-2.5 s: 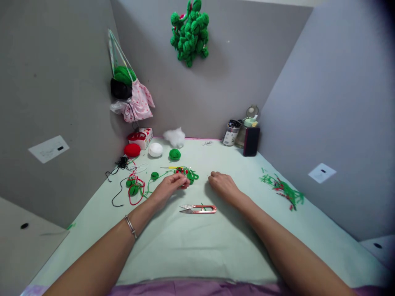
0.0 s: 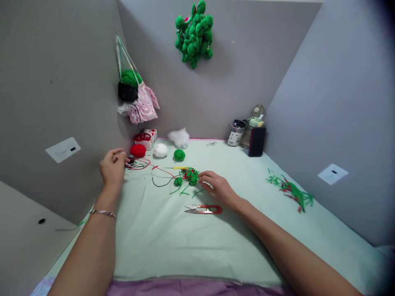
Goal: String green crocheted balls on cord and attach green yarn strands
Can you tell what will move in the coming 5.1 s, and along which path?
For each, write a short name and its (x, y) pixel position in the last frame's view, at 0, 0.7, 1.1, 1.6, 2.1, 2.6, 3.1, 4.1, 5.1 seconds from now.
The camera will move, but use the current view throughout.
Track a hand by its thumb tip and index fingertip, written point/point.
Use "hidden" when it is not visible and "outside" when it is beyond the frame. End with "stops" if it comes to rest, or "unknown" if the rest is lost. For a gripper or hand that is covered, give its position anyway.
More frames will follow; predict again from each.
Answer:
green crocheted ball with yarn tail: (178, 182) (178, 182) (178, 182) (178, 182) (178, 182) (178, 182) (178, 182) (178, 182) (220, 186)
red yarn strand: (157, 168) (148, 178) (171, 167) (161, 157) (146, 171) stops
black yarn strand: (162, 184) (162, 184) (162, 184) (162, 184) (186, 175) (194, 176) (130, 162) (134, 166) (134, 166)
left hand: (126, 153)/(125, 150) (183, 183)/(186, 179) (164, 163)/(163, 165) (145, 151)/(143, 149) (146, 159)/(145, 160) (177, 175)/(178, 179) (126, 152)/(124, 151) (189, 186)/(192, 184) (221, 177)/(220, 179)
right hand: (201, 183)/(197, 186) (194, 192)/(192, 196) (206, 176)/(203, 179) (191, 178)/(191, 182) (221, 167)/(220, 170) (215, 177)/(215, 182) (226, 167)/(226, 170) (230, 163)/(231, 166) (222, 169)/(223, 176)

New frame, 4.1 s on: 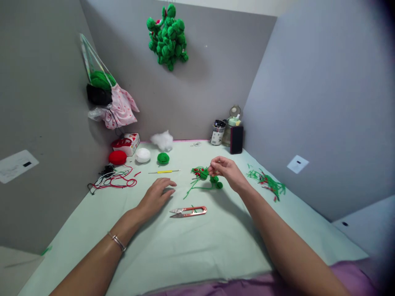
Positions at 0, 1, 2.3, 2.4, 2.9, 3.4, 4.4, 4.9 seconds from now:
green crocheted ball with yarn tail: (204, 175) (203, 186) (196, 185) (178, 186) (180, 199) (182, 197) (187, 191) (187, 194)
left hand: (173, 191)/(176, 188) (203, 177)/(202, 180) (175, 171)/(179, 178) (173, 168)/(176, 175) (186, 181)/(191, 172) (186, 181)/(189, 172) (184, 186)/(192, 172) (184, 186)/(192, 171)
right hand: (210, 163)/(212, 166) (203, 169)/(205, 176) (193, 179)/(194, 185) (197, 173)/(197, 177) (192, 178)/(195, 179) (193, 181)/(188, 182) stops

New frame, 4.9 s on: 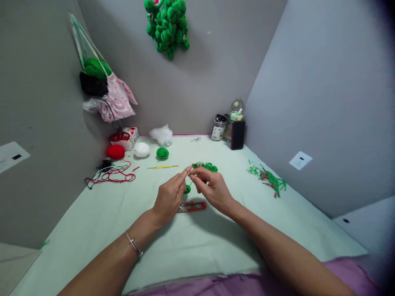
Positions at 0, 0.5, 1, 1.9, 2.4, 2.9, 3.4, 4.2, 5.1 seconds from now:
green crocheted ball with yarn tail: (187, 189) (185, 193) (184, 195) (182, 195) (181, 195) (181, 195) hidden hidden (180, 195)
left hand: (184, 181)/(192, 166) (184, 181)/(193, 167) (185, 182)/(190, 169) (181, 180)/(190, 175) (180, 181)/(191, 170) (180, 181)/(191, 169) (180, 182)/(191, 170) (178, 185)/(190, 172) (181, 181)/(188, 178)

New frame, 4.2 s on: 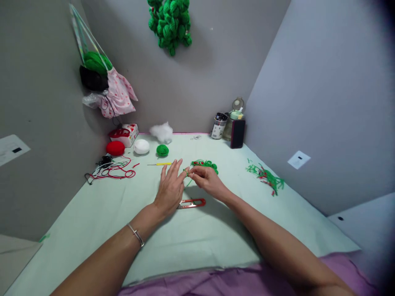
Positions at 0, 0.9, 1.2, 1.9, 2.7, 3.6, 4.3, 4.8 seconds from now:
green crocheted ball with yarn tail: hidden (179, 192) (177, 191) (177, 190) (188, 174) (192, 190) (189, 194) (188, 196)
left hand: (178, 181)/(189, 169) (181, 178)/(188, 175) (184, 174)/(183, 175) (184, 174)/(182, 177) (180, 172)/(176, 174) (196, 184)/(190, 187) (190, 180)/(188, 179) (192, 189)/(195, 183)
right hand: (189, 175)/(188, 179) (190, 172)/(190, 177) (189, 177)/(187, 179) (189, 177)/(189, 183) (193, 173)/(192, 176) (197, 166)/(199, 169) (212, 169)/(204, 163) (217, 166)/(207, 166)

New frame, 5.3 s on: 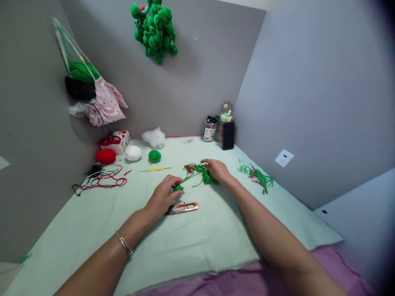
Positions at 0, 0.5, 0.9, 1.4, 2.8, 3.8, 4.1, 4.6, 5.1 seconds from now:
green crocheted ball with yarn tail: (216, 180) (216, 180) (190, 195) (188, 198) (186, 198) (187, 200) (176, 200) stops
green crocheted ball with yarn tail: (178, 189) (176, 192) (182, 182) (177, 194) (171, 204) (173, 200) (172, 201) (172, 201) (172, 205)
green crocheted ball with yarn tail: (207, 178) (206, 178) (184, 193) (181, 192) (177, 195) (175, 193) stops
green crocheted cord: (202, 168) (203, 166) (187, 183) (184, 180) (184, 183) (183, 179) stops
left hand: (181, 191)/(184, 184) (180, 189)/(182, 183) (185, 185)/(181, 177) (184, 185)/(182, 179) (185, 184)/(185, 189) (183, 181)/(181, 186) (182, 182)/(181, 186) (183, 183)/(181, 187) (180, 180)/(179, 185)
right hand: (207, 165)/(202, 163) (206, 164)/(205, 165) (188, 183)/(187, 185) (185, 182)/(187, 186) (183, 180)/(184, 184) (186, 175)/(187, 174) (185, 176)/(188, 177) (184, 177)/(187, 179) (182, 179)/(184, 183)

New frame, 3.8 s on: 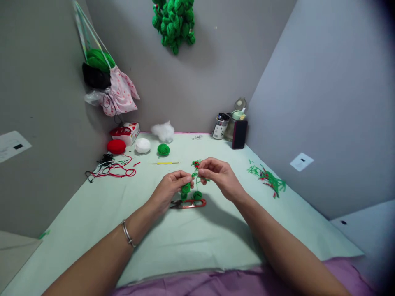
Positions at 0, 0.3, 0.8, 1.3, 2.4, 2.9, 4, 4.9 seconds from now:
green crocheted ball with yarn tail: (197, 196) (187, 195) (186, 196) (187, 197) (190, 201) (188, 202) (204, 178) (206, 176)
green crocheted ball with yarn tail: (183, 195) (182, 195) (182, 196) (183, 200) hidden hidden (196, 200) (183, 190)
green crocheted ball with yarn tail: (186, 188) (186, 188) (186, 189) (184, 187) (184, 193) (182, 191) (185, 198) (186, 170)
green crocheted cord: (194, 175) (195, 176) (194, 176) (192, 174) (194, 186) (189, 183) hidden (185, 180)
left hand: (194, 177)/(192, 182) (194, 178)/(191, 182) (194, 178)/(191, 182) (192, 175)/(189, 180) (196, 182)/(198, 187) (192, 176)/(189, 182) (200, 189)/(195, 194) (188, 173)/(190, 169)
right hand: (199, 170)/(199, 170) (197, 172)/(199, 173) (196, 173)/(199, 175) (194, 175)/(196, 179) (195, 180)/(192, 181) (193, 180)/(194, 181) (207, 161)/(211, 168) (212, 158)/(210, 157)

